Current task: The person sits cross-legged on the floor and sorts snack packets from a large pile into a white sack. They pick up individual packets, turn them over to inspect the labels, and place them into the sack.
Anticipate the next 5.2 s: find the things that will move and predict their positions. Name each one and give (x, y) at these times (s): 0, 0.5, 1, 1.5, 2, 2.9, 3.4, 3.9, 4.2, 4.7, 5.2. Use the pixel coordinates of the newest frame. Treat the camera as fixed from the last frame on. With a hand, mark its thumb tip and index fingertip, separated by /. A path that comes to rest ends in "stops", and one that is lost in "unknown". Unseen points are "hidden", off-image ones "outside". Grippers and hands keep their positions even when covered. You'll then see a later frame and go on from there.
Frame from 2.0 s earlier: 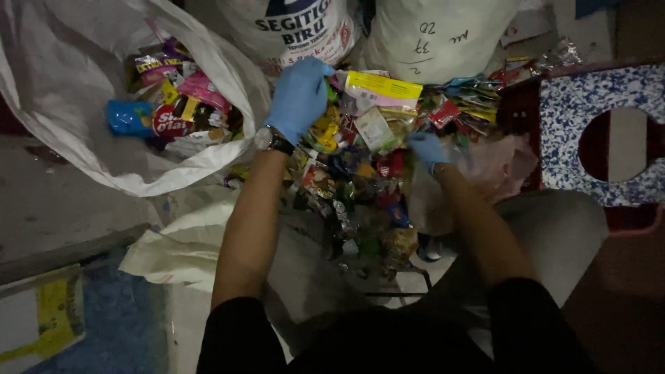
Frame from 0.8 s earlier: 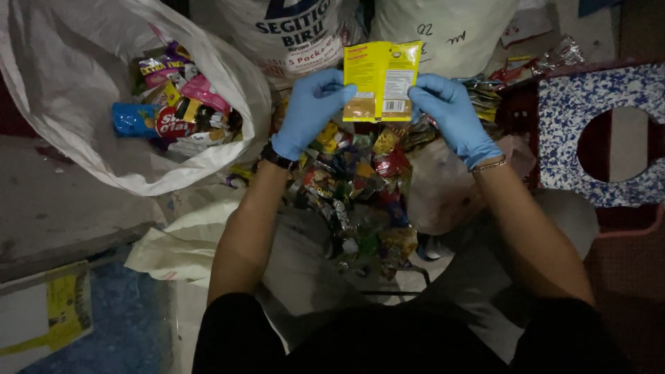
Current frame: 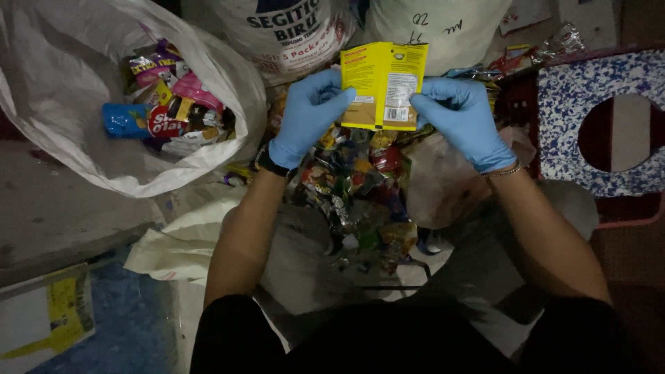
yellow Racik seasoning packet: (382, 86) (380, 89) (379, 90) (378, 92) (381, 92) (382, 99) (382, 111) (375, 125) (375, 123) (375, 115) (378, 118)
left hand: (349, 97)/(348, 90) (358, 98)/(356, 90) (359, 100)/(357, 81) (358, 100)/(357, 81) (359, 100)/(357, 84) (359, 99)/(360, 84) (365, 105)/(369, 93) (358, 113)/(366, 80) (373, 105)/(378, 86) (380, 118)/(379, 102) (384, 126)/(399, 89)
right hand: (417, 102)/(411, 86) (416, 96)/(412, 91) (414, 95)/(409, 89) (416, 96)/(411, 90) (416, 95)/(412, 89) (420, 93)/(414, 85) (422, 93)/(408, 87) (396, 129)/(385, 113) (390, 122)/(388, 111) (386, 115)/(398, 102) (395, 110)/(403, 110)

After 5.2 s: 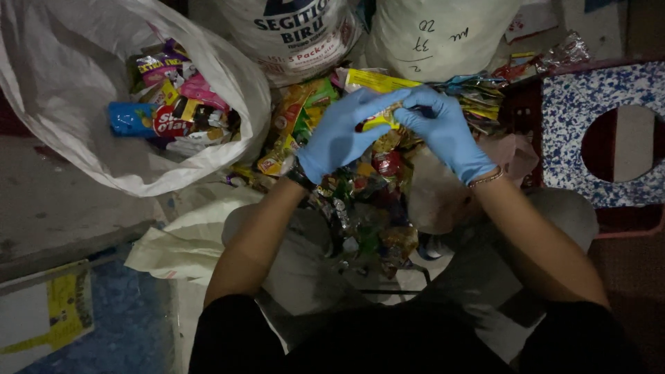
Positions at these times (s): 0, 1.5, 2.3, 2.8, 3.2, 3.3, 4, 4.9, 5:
yellow Racik seasoning packet: (380, 118) (397, 122) (242, 93) (145, 75) stops
red snack packet: (388, 164) (388, 164) (388, 164) (388, 164) (388, 164) (382, 163) (376, 113) (164, 77) (166, 80)
left hand: (387, 127)/(402, 90) (397, 112)/(393, 100) (171, 68)/(153, 58) (338, 116)/(339, 90) (363, 140)/(364, 130) (365, 145)/(367, 136) (370, 110)/(357, 84) (158, 79)/(147, 75) (173, 92)/(166, 98)
right hand: (397, 111)/(405, 110) (395, 107)/(391, 106) (405, 107)/(398, 99) (411, 134)/(412, 130) (398, 164)/(390, 153) (395, 167)/(391, 159) (404, 108)/(401, 100) (451, 70)/(438, 57) (449, 71)/(436, 60)

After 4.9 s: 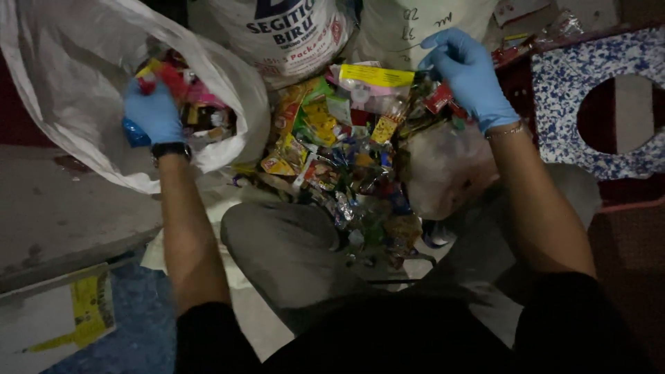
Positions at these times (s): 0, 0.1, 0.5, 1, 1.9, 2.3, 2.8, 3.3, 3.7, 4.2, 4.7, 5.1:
red snack packet: (166, 79) (167, 81) (174, 90) stops
small green wrapper: hidden hidden hidden hidden (377, 98) (307, 59) hidden hidden hidden hidden hidden hidden
left hand: (161, 81)/(151, 78) (176, 95)/(169, 100) (239, 84)/(222, 64) (345, 112)/(346, 112) (364, 107)/(361, 93) (294, 72)/(287, 57) (175, 88)/(129, 78) (327, 87)/(336, 69) (350, 95)/(343, 76) (354, 93)/(350, 83) (376, 100)/(369, 78) (371, 105)/(363, 107)
right hand: (438, 58)/(425, 45) (437, 58)/(423, 49) (407, 94)/(403, 93) (407, 155)/(413, 160) (392, 99)/(387, 89) (403, 76)/(394, 73) (393, 121)/(395, 120) (403, 161)/(410, 162) (407, 93)/(402, 86) (405, 84)/(410, 67) (390, 94)/(405, 98) (396, 92)/(395, 82)

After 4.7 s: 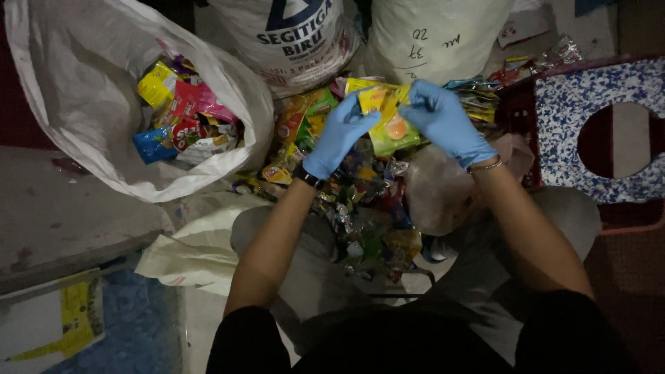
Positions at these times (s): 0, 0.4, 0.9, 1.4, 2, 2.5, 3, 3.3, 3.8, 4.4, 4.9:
yellow-green sachet with orange picture: (391, 121) (386, 124) (387, 125) (380, 126) (381, 121) (376, 124) (378, 129) (346, 109) (263, 106) (169, 104) (169, 104)
left hand: (386, 114)/(378, 92) (380, 118)/(371, 120) (372, 110)/(380, 96) (378, 114)/(372, 101) (375, 116)/(377, 103) (372, 118)/(370, 104) (375, 125)/(375, 121) (332, 102)/(338, 98) (210, 100)/(179, 91) (353, 151)/(346, 152) (356, 150)/(351, 148)
right hand: (399, 109)/(414, 113) (405, 107)/(403, 96) (405, 106)/(395, 102) (407, 110)/(383, 112) (394, 113)/(389, 104) (396, 122)/(386, 118) (388, 125)/(389, 136) (384, 126)/(387, 118) (424, 106)/(419, 97) (441, 120)/(444, 113) (434, 120)/(437, 122)

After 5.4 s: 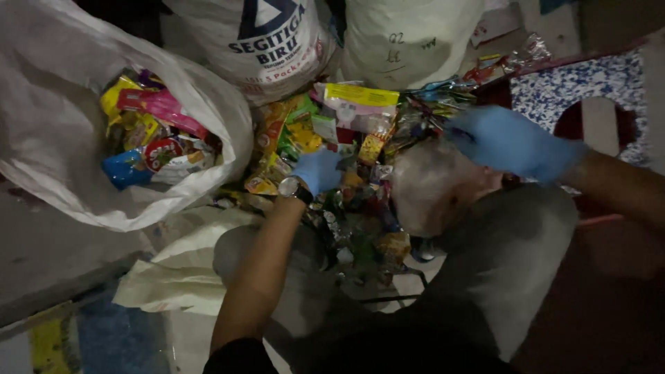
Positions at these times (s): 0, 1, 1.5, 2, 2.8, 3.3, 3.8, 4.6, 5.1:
small silver foil wrapper: hidden (369, 128) (356, 127) (358, 117) hidden hidden hidden hidden hidden
small red and white sachet: hidden (400, 123) (386, 128) (384, 127) (386, 138) (384, 141) (360, 119) (364, 116) (359, 121)
left hand: (341, 169)/(336, 168) (368, 138)/(371, 114) (352, 126)/(355, 112) (351, 119)/(350, 107) (152, 113)/(98, 104) (371, 131)/(367, 115) (357, 123)/(349, 107) (352, 118)/(351, 107) (350, 122)/(349, 107)
right hand: (454, 145)/(457, 138) (387, 120)/(383, 120) (368, 127)/(367, 108) (365, 126)/(375, 111) (383, 110)/(377, 117) (382, 106)/(380, 117) (371, 119)/(375, 124) (385, 109)/(377, 105) (384, 117)/(371, 104)

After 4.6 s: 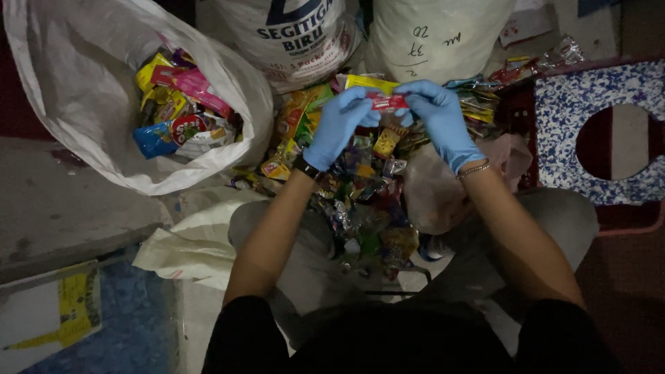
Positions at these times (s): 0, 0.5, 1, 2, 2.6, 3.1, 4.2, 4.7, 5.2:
green and white wrapper: hidden hidden hidden hidden hidden (384, 99) (391, 129) (382, 123) (375, 114)
left hand: (374, 103)/(374, 93) (372, 107)/(372, 93) (380, 118)/(379, 107) (209, 87)/(184, 81) (338, 104)/(349, 86) (368, 113)/(359, 79) (378, 120)/(382, 104) (373, 105)/(376, 85) (366, 105)/(365, 93)
right hand: (407, 96)/(400, 92) (406, 103)/(394, 89) (399, 102)/(394, 116) (437, 90)/(438, 90) (453, 145)/(455, 137) (416, 109)/(413, 104) (391, 116)/(386, 109) (384, 122)/(387, 106) (404, 96)/(396, 94)

